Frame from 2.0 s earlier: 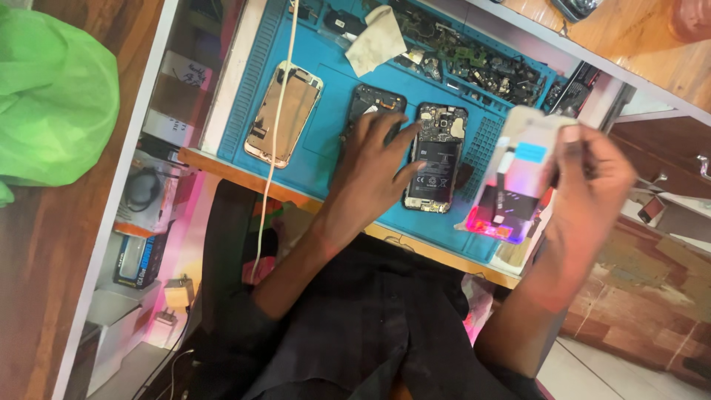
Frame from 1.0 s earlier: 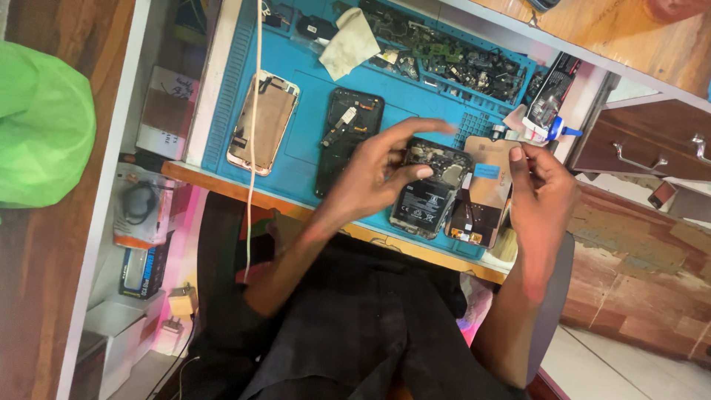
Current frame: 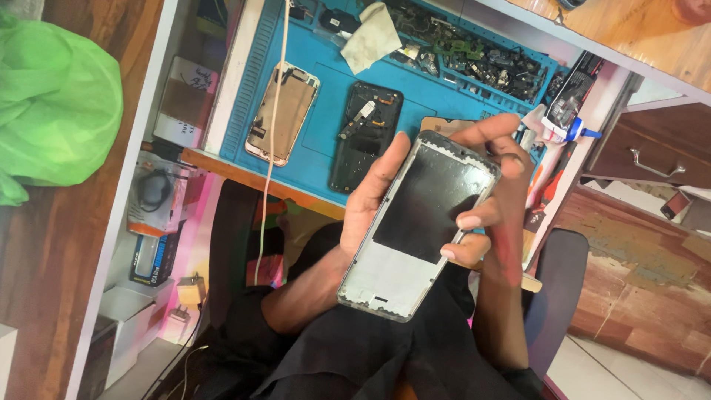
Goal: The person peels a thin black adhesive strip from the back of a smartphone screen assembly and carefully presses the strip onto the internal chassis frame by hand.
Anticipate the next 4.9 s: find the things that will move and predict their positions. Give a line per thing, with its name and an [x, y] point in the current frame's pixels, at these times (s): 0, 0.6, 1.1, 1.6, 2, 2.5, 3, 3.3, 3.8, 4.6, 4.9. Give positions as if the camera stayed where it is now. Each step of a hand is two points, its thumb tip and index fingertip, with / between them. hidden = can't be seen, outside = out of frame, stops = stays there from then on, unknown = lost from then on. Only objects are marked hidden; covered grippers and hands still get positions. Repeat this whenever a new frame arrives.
smartphone screen assembly with blue sticker: [447, 131] [426, 131] stops
phone chassis frame with battery: [418, 227] [375, 209] [381, 198] [390, 181] [391, 176] [408, 183] [406, 188] stops
small thin black strip: hidden hidden [479, 173] [500, 158] [499, 166] [392, 172] [381, 178] [380, 177] [371, 179] [383, 178] [388, 178]
left hand: [398, 129]/[497, 133] [349, 158]/[409, 115] [347, 137]/[392, 102] [324, 99]/[385, 98] [298, 118]/[365, 139] [333, 132]/[406, 156] [340, 129]/[390, 167] [352, 130]/[386, 167] [360, 133]/[384, 167] [376, 154]/[392, 162] [373, 151]/[395, 156]
right hand: [457, 205]/[456, 155] [466, 155]/[462, 134] [460, 183]/[476, 156] [489, 158]/[502, 143] [491, 167]/[493, 154] [397, 184]/[409, 164] [386, 188]/[402, 167] [385, 187]/[399, 169] [375, 189]/[388, 170] [375, 194]/[386, 176] [394, 185]/[404, 160]

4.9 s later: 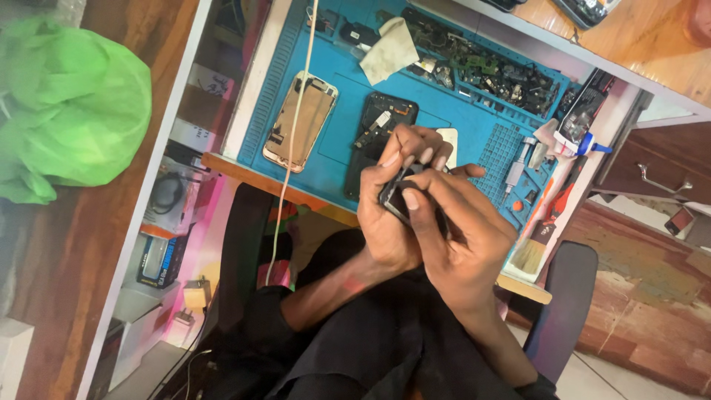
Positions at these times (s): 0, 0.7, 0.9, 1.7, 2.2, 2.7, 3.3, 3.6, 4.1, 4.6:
left hand: [392, 159]/[412, 164] [390, 159]/[409, 169] [391, 162]/[408, 169] [389, 164]/[406, 173] [391, 158]/[407, 175] [395, 166]/[410, 172] [397, 159]/[417, 166] [398, 162]/[412, 170] [394, 159]/[411, 178] [392, 161]/[411, 178]
right hand: [411, 192]/[422, 168] [393, 202]/[403, 186] [400, 201]/[408, 184] [385, 212]/[396, 195] [401, 197]/[414, 179] [407, 205]/[415, 181] [391, 208]/[398, 187] [415, 194]/[425, 176] stops

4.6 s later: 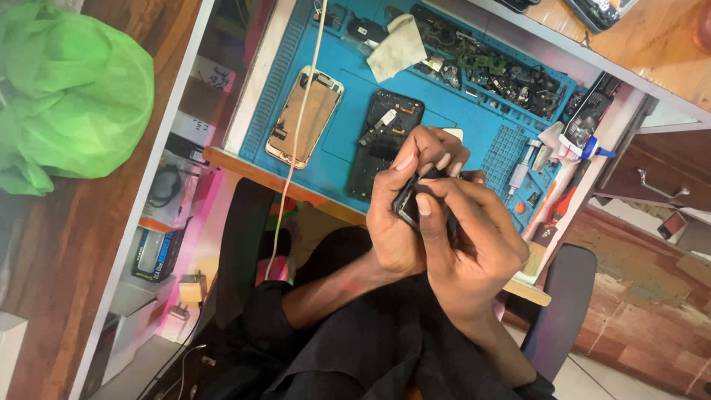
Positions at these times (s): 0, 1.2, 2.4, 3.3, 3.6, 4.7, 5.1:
right hand: [424, 196]/[436, 181] [400, 220]/[411, 204] [424, 199]/[436, 180] [409, 202]/[421, 184] [429, 195]/[437, 174] [410, 203]/[422, 190] [420, 195]/[429, 178]

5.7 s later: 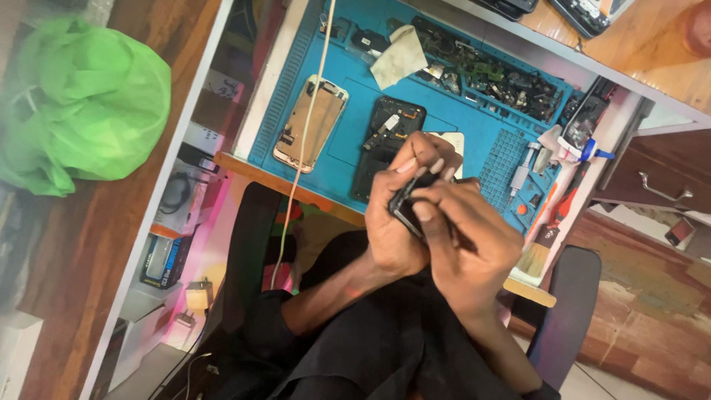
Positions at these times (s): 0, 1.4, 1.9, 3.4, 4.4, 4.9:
small thin black strip: [417, 199] [418, 193] [416, 196] hidden hidden [403, 190]
right hand: [419, 203]/[429, 187] [419, 198]/[429, 180] [419, 201]/[425, 185] [398, 210]/[408, 190] [394, 200]/[405, 182] [404, 200]/[410, 178]

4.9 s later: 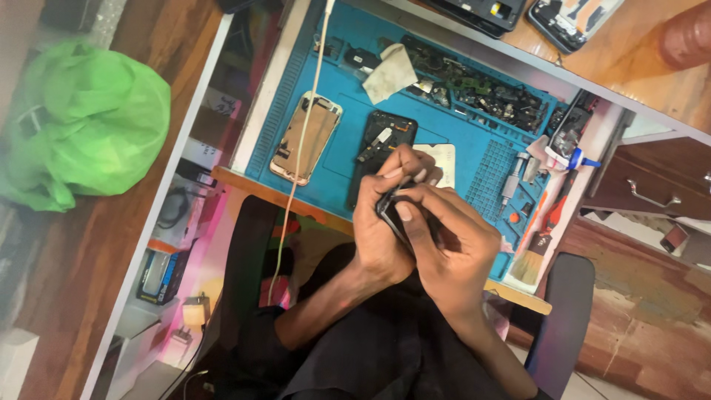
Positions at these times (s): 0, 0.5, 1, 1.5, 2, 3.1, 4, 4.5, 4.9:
phone chassis frame with battery: [411, 217] [419, 223] [415, 219] [418, 222] [424, 224] [424, 214] [426, 221] [453, 229] [454, 241]
small thin black strip: [400, 199] [410, 202] [408, 203] [406, 204] [423, 204] hidden hidden hidden hidden
left hand: [394, 173]/[407, 183] [407, 180]/[418, 194] [408, 179]/[417, 191] [406, 176]/[416, 192] [411, 176]/[426, 189] [416, 177]/[428, 192] [414, 175]/[429, 188] [450, 172]/[456, 191] [451, 173]/[461, 189]
right hand: [402, 208]/[407, 188] [413, 212]/[424, 194] [399, 211]/[406, 197] [409, 211]/[421, 192] [426, 210]/[436, 190] [399, 216]/[413, 199] [409, 210]/[419, 190] [442, 209]/[453, 196] [441, 218]/[447, 196]

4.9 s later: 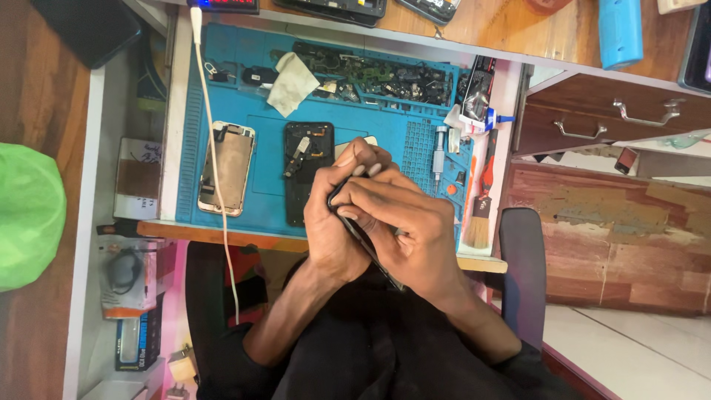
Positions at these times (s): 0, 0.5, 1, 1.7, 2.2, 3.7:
phone chassis frame with battery: [367, 228] [347, 230] [341, 221] [344, 216] [340, 211] [317, 213]
small thin black strip: hidden [449, 167] [503, 154] [323, 181] [323, 178] [298, 202]
left hand: [343, 164]/[359, 176] [279, 160]/[321, 161] [280, 151]/[319, 135] [272, 165]/[344, 177] [275, 169]/[343, 162] [254, 197]/[325, 178]
right hand: [344, 210]/[341, 188] [458, 167]/[444, 165] [512, 151]/[504, 125] [329, 195]/[332, 168] [329, 191]/[337, 168] [306, 210]/[314, 185]

